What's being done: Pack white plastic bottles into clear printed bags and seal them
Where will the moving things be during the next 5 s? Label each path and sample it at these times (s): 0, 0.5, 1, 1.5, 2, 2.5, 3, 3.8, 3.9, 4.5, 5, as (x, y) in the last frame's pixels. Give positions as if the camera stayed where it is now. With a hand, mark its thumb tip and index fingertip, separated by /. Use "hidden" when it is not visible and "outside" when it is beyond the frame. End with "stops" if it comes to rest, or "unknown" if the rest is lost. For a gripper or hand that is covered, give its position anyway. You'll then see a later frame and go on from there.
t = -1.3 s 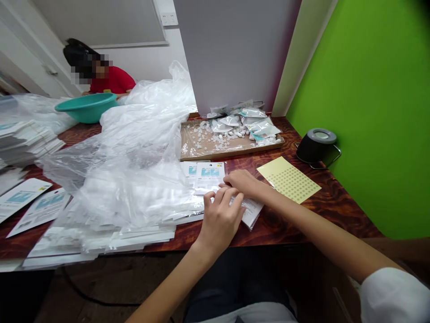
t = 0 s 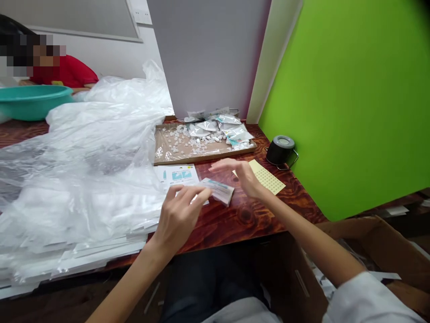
clear printed bag of white bottles: (216, 191) (204, 184) (202, 191) (205, 201) (200, 212) (195, 224) (202, 226) (204, 203) (205, 189) (218, 211) (219, 211)
left hand: (201, 197)/(212, 192) (182, 163)/(182, 156) (189, 173)/(193, 175) (187, 174)/(189, 179) (170, 184)/(179, 179) (175, 197)/(177, 196) (177, 202)/(180, 200) (182, 188)/(185, 186) (183, 181)/(188, 177) (194, 244)/(210, 240) (201, 245)/(212, 240)
right hand: (233, 163)/(208, 174) (227, 153)/(223, 162) (216, 166)/(224, 176) (219, 171)/(224, 183) (220, 179)/(225, 195) (219, 192)/(217, 206) (223, 194)/(218, 197) (227, 182)/(224, 182) (227, 174)/(226, 174) (244, 237)/(232, 234) (243, 234)/(235, 234)

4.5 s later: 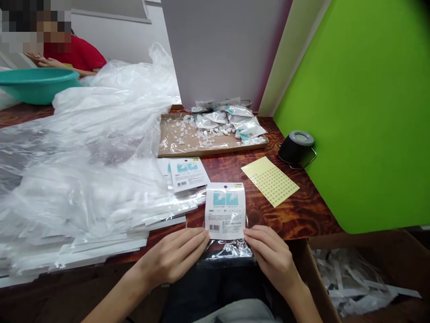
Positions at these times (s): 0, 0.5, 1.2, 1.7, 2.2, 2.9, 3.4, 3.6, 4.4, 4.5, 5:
left hand: (198, 248)/(216, 245) (206, 247)/(218, 243) (212, 226)/(212, 237) (211, 225)/(212, 236) (195, 219)/(194, 209) (211, 216)/(212, 222) (212, 215)/(212, 224) (212, 214)/(214, 224) (212, 215)/(213, 223) (213, 213)/(214, 221) (214, 216)/(215, 221)
right hand: (253, 242)/(240, 238) (252, 239)/(243, 238) (252, 225)/(250, 239) (252, 228)/(268, 204) (217, 221)/(220, 230) (218, 220)/(221, 231) (218, 221)/(221, 230) (217, 220)/(222, 229) (217, 221)/(222, 230) (217, 220)/(221, 229) (228, 212)/(233, 196)

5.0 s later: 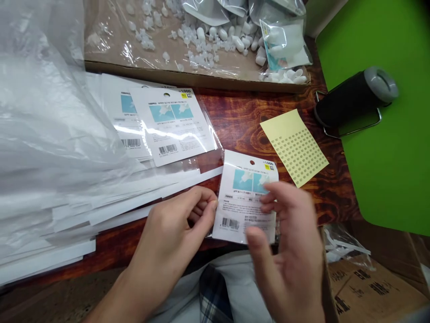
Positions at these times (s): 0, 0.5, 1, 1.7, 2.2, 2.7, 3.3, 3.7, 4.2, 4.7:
clear printed bag of white bottles: (246, 198) (246, 191) (250, 192) (248, 195) (247, 194) (229, 191) (249, 213) (247, 241) (228, 247) outside
left hand: (218, 205)/(219, 213) (217, 202)/(214, 205) (216, 202)/(213, 203) (212, 204)/(208, 207) (211, 205)/(209, 209) (210, 214)/(206, 216) (216, 260)/(214, 263) (207, 279)/(205, 280) (195, 277)/(194, 272) outside
right hand: (257, 220)/(265, 186) (277, 216)/(277, 211) (292, 224)/(285, 230) (289, 238)/(289, 248) (289, 231)/(294, 226) (261, 234)/(336, 195) (246, 291)/(251, 236) outside/(261, 247) (271, 300)/(254, 252) outside/(244, 249)

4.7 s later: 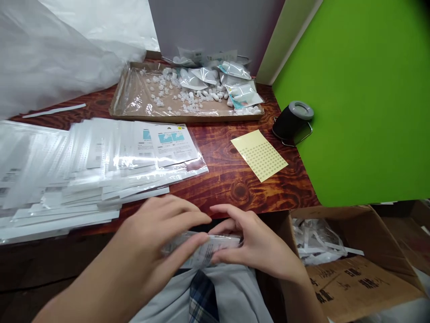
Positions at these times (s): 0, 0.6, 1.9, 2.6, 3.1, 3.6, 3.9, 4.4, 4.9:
clear printed bag of white bottles: (205, 249) (208, 260) (213, 267) (212, 268) (209, 260) (223, 232) (220, 237) (203, 229) (211, 233)
left hand: (205, 243)/(211, 248) (214, 248)/(219, 260) (214, 232)/(213, 240) (217, 232)/(217, 237) (208, 226)/(204, 235) (194, 204)/(191, 210) (208, 208)/(202, 217) (184, 205)/(181, 201) (210, 209)/(202, 198)
right hand: (210, 267)/(207, 213) (215, 275)/(204, 226) (221, 232)/(223, 238) (218, 237)/(218, 241) (224, 226)/(223, 218) (241, 210)/(233, 202) (237, 213)/(229, 208) (242, 209)/(237, 203) (214, 216)/(216, 205)

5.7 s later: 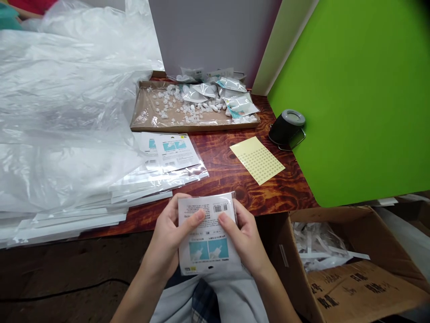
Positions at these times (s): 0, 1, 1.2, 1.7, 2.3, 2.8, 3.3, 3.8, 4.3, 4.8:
clear printed bag of white bottles: (208, 233) (213, 226) (209, 220) (211, 222) (206, 227) (206, 229) (207, 226) (200, 201) (218, 172) (218, 173)
left hand: (207, 211)/(193, 207) (208, 216)/(197, 198) (206, 203)/(200, 199) (205, 200)/(202, 199) (206, 208)/(196, 207) (198, 208)/(198, 202) (191, 206)/(196, 202) (168, 194)/(164, 194) (192, 222)/(181, 208) (172, 182)/(183, 179)
right hand: (220, 212)/(212, 208) (226, 202)/(219, 207) (223, 200)/(217, 202) (229, 196)/(220, 204) (209, 212)/(212, 212) (222, 206)/(214, 211) (228, 204)/(214, 209) (260, 208)/(243, 191) (247, 152)/(241, 142) (237, 137)/(226, 132)

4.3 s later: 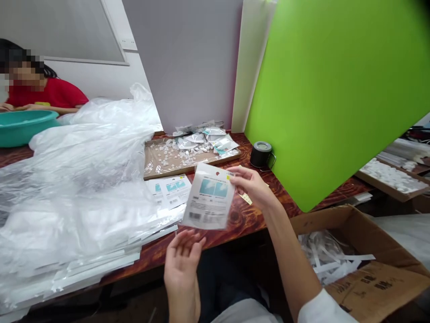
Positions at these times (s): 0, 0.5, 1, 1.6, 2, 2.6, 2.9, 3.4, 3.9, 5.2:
clear printed bag of white bottles: (210, 196) (211, 198) (206, 209) (203, 216) (206, 219) (209, 222) (210, 221) (210, 219) (210, 220) (199, 212)
left hand: (197, 239)/(187, 232) (179, 210)/(187, 209) (190, 204)/(193, 199) (199, 208)/(197, 204) (200, 211)/(199, 207) (208, 212)/(205, 215) (209, 212)/(206, 216) (208, 211)/(204, 210) (210, 213)/(205, 211) (193, 204)/(192, 204)
right hand: (226, 179)/(222, 173) (220, 171)/(212, 169) (212, 178)/(208, 175) (227, 215)/(224, 213) (233, 220)/(231, 225) (235, 227)/(232, 230) (236, 233)/(234, 238) (240, 234)/(245, 224) (218, 237)/(215, 244) unknown

